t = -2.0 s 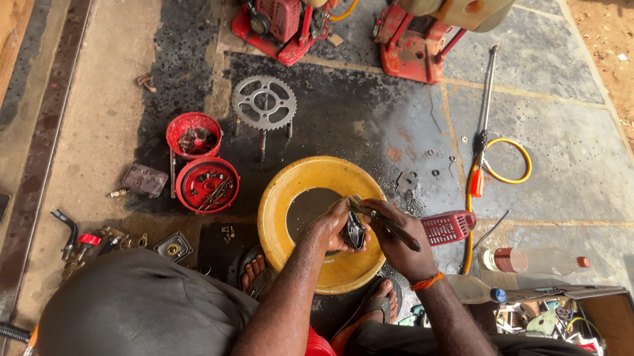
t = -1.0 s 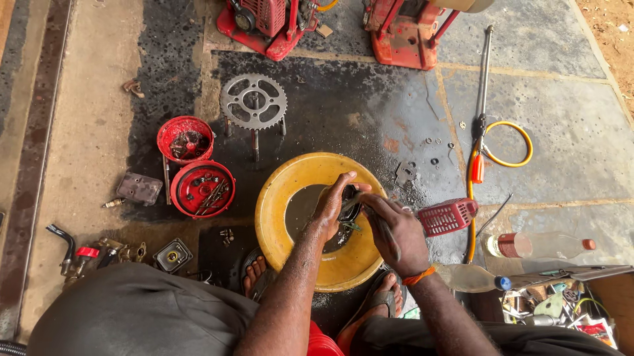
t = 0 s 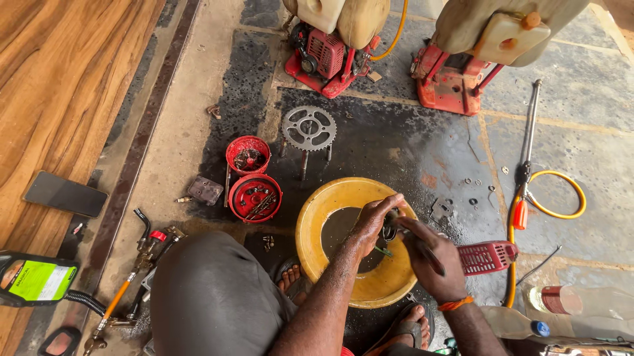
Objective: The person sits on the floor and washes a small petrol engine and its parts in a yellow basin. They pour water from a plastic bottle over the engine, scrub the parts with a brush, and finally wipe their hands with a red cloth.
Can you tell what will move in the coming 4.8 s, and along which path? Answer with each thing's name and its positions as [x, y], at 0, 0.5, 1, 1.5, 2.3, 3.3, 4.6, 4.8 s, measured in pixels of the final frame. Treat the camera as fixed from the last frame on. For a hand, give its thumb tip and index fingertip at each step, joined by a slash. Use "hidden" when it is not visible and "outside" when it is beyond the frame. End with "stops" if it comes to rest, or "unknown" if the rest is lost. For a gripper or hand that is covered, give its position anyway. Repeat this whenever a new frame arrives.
small black engine cover: [389, 226] [389, 223] [373, 220] [363, 215] [378, 229] [382, 228] [380, 226] [376, 223]
black-handled paintbrush: [416, 242] [435, 236] [423, 241] [362, 266] [407, 229] [394, 236] [409, 243] [396, 259]
left hand: [398, 196]/[404, 208] [399, 190]/[405, 205] [366, 193]/[367, 209] [357, 195]/[358, 195] [368, 198]/[388, 209] [379, 200]/[392, 218] [374, 203]/[382, 207] [367, 201]/[378, 207]
right hand: [399, 240]/[397, 226] [425, 236]/[425, 219] [408, 237]/[406, 231] [359, 263]/[362, 257] [389, 229]/[387, 220] [381, 228]/[380, 219] [391, 236]/[393, 229] [384, 241]/[385, 230]

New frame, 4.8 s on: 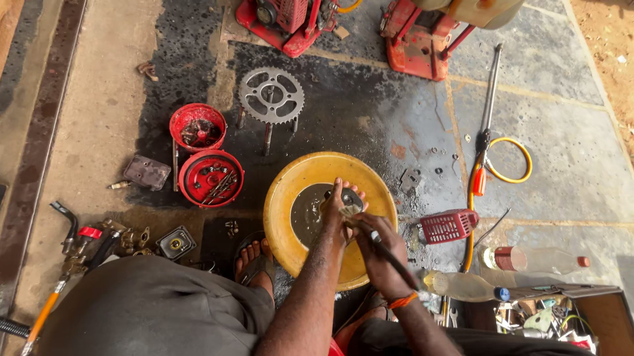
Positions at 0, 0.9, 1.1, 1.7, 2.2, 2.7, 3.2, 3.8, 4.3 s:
small black engine cover: [351, 202] [346, 203] [343, 206] [350, 210] [348, 193] [347, 200] [358, 203] [365, 199] [355, 197]
black-handled paintbrush: [377, 243] [368, 243] [379, 232] [378, 239] [358, 230] [373, 220] [383, 226] [398, 212] [386, 215]
left hand: [342, 179]/[353, 185] [332, 177]/[354, 187] [323, 179]/[352, 187] [347, 184]/[356, 193] [351, 196]/[347, 187] [349, 200]/[345, 196] [360, 209]/[368, 191] [360, 207]/[365, 193] [356, 202]/[354, 199]
right hand: [364, 225]/[364, 213] [360, 233]/[354, 220] [371, 228]/[366, 215] [368, 230]/[364, 216] [351, 227]/[354, 222] [359, 212]/[361, 200] [371, 217]/[369, 205] [381, 207]/[383, 194] [379, 212]/[379, 202]

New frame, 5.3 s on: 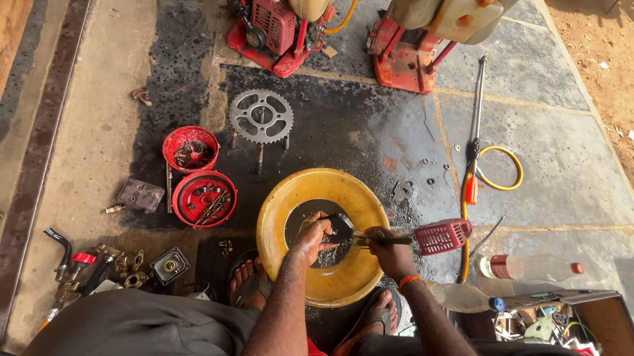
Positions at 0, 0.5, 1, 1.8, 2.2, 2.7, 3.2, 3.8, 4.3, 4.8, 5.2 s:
small black engine cover: [338, 227] [324, 217] [340, 219] [347, 213] [348, 210] [344, 213] [337, 219] [319, 209] [336, 221] [345, 219] [349, 221]
black-handled paintbrush: [379, 239] [338, 253] [367, 225] [353, 229] [353, 231] [382, 226] [343, 240] [348, 235] [351, 243] [364, 247] [381, 255]
left hand: [332, 226]/[332, 220] [333, 219]/[321, 206] [351, 224]/[348, 211] [350, 207]/[352, 216] [351, 197]/[356, 205] [341, 199]/[347, 204] [329, 193]/[343, 201] [305, 185]/[328, 190] [332, 200]/[349, 220] [344, 189]/[359, 209] [344, 197]/[371, 216]
right hand: [366, 239]/[366, 232] [330, 249]/[327, 246] [358, 222]/[358, 215] [351, 228]/[349, 219] [355, 229]/[353, 220] [371, 221]/[371, 220] [337, 244]/[337, 230] [346, 240]/[345, 235] [346, 239]/[344, 220] [362, 235]/[358, 222] [360, 241]/[355, 229]

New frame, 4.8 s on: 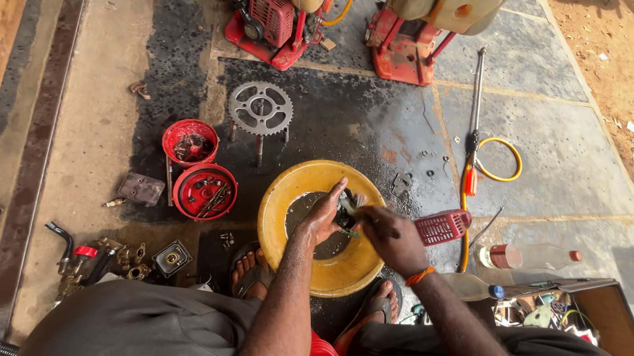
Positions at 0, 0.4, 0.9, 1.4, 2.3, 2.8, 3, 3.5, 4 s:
small black engine cover: [346, 209] [350, 211] [348, 220] [348, 215] [348, 204] [337, 207] [352, 210] [366, 203] [364, 197]
black-handled paintbrush: [369, 220] [388, 229] [387, 207] [385, 231] [378, 227] stops
clear plastic bottle with blue cap: [466, 287] [466, 287] [466, 287] [466, 287] [441, 294] [500, 226] [604, 167] [511, 180] [540, 180]
left hand: [345, 179]/[360, 199] [345, 186]/[372, 205] [342, 186]/[359, 207] [346, 192]/[339, 198] [345, 173]/[361, 189] [355, 201]/[335, 192] [344, 178]/[365, 194] [344, 172]/[384, 191] [362, 171]/[381, 176]
right hand: [363, 223]/[359, 210] [361, 229]/[356, 218] [369, 222]/[364, 208] [376, 233]/[370, 230] [440, 323]/[450, 307] [516, 212]/[489, 212] [592, 184]/[569, 161] [426, 202]/[440, 178] [441, 202]/[463, 173]

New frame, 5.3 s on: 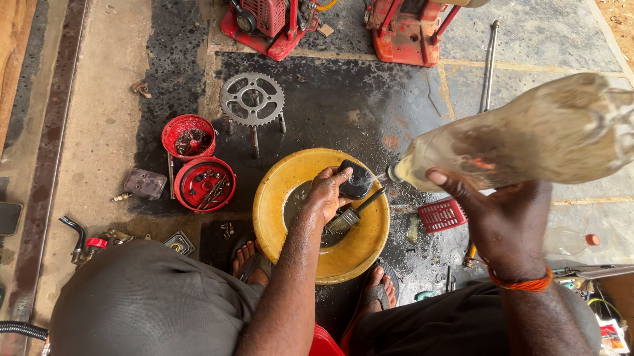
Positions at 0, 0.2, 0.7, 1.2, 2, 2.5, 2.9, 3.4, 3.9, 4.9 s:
small black engine cover: [355, 180] [352, 180] [353, 172] [364, 183] [349, 176] [349, 180] [360, 193] [376, 191] [430, 176] [348, 209]
clear plastic bottle with blue cap: [520, 140] [517, 138] [523, 139] [524, 142] [533, 140] [509, 138] [606, 168] [598, 162] [483, 220] [463, 272]
left hand: [351, 166]/[351, 166] [348, 166]/[352, 165] [355, 171]/[351, 156] [361, 168]/[360, 169] [336, 166]/[351, 166] [350, 145]/[367, 158] [337, 166]/[368, 158] [366, 153]/[363, 164] [456, 162]/[415, 123] [361, 194]/[344, 192]
right hand: [436, 175]/[469, 138] [441, 173]/[472, 140] [475, 159]/[514, 128] [465, 162]/[509, 130] [448, 173]/[483, 134] [436, 156]/[473, 115] [468, 188]/[490, 155] [497, 168]/[525, 143] [489, 196]/[462, 211] [441, 269]/[464, 262]

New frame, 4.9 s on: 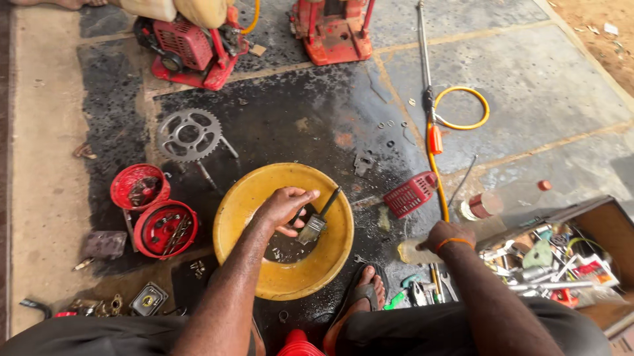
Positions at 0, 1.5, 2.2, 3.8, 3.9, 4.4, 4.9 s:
small black engine cover: [296, 217] [153, 297] hidden [150, 312] stops
black-handled paintbrush: [319, 218] hidden hidden hidden hidden [298, 222] [306, 214]
clear plastic bottle with blue cap: [436, 247] hidden hidden hidden hidden [423, 248] [423, 248]
red vented plastic engine cover: [410, 195] [410, 195] [410, 195] hidden [289, 188] [243, 204] [251, 203]
left hand: [315, 198]/[303, 199] [172, 295]/[144, 272] [193, 165]/[163, 125] [289, 170]/[278, 145] [296, 162]/[283, 137] [250, 186]/[253, 183] [253, 193]/[241, 184]

